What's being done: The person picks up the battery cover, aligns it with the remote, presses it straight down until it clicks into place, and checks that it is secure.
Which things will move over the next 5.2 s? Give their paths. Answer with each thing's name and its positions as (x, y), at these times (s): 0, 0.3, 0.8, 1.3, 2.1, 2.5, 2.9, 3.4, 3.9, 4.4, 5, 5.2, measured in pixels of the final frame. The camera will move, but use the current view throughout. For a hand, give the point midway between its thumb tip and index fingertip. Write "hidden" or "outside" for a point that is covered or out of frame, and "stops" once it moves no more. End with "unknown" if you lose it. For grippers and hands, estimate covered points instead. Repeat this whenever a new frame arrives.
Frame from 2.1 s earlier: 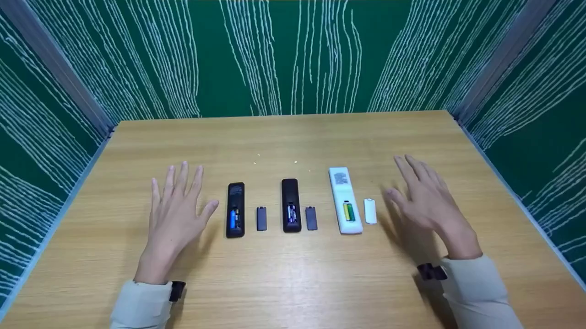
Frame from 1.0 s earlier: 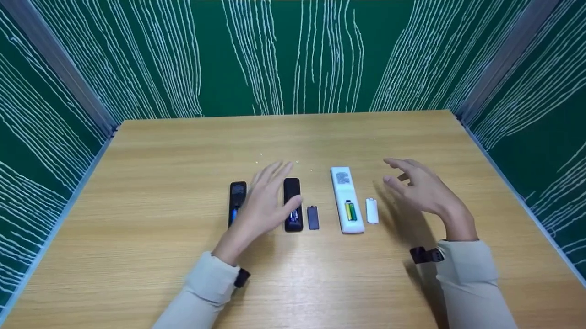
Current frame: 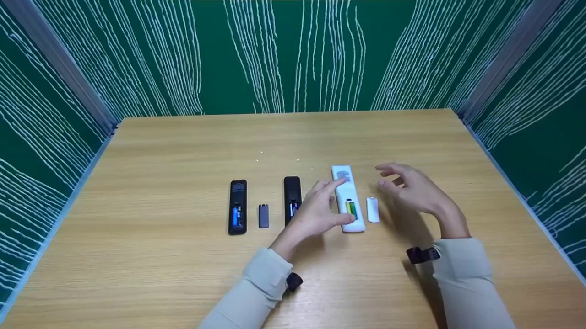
left hand: (362, 195) (364, 201) (363, 204) (360, 209) stops
right hand: (389, 172) (386, 175) (384, 179) (382, 182) (378, 191) (381, 194) (382, 198) (382, 200) (382, 198) (382, 195) stops

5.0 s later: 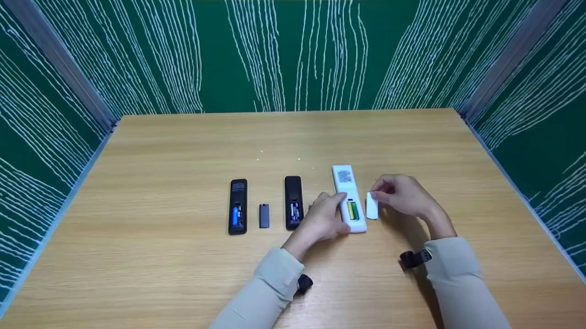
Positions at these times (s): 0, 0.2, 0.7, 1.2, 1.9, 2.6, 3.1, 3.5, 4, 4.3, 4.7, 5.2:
white battery cover: (372, 206) (373, 205) (369, 199) (361, 199) (356, 206) stops
right hand: (383, 192) (383, 191) (382, 185) (375, 184) (368, 191) (365, 193) stops

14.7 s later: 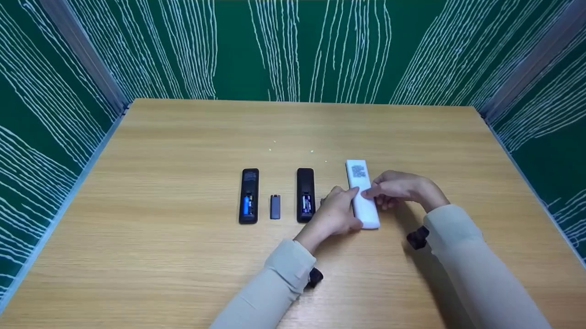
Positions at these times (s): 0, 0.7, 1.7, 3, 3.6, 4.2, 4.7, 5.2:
right hand: (381, 196) (381, 196) (386, 200) (389, 209) (388, 210) (388, 207) (385, 200) (386, 200)

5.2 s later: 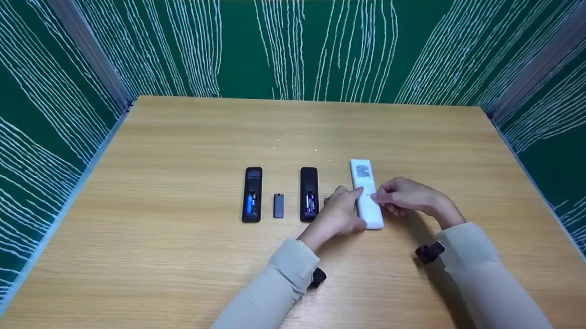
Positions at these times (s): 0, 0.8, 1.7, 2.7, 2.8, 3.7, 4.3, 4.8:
left hand: (374, 204) (374, 203) (374, 204) (374, 204) (375, 204) (364, 187) (332, 180) (325, 181)
right hand: (391, 200) (394, 212) (394, 214) (390, 201) (391, 201) (386, 189) (373, 179) (359, 170)

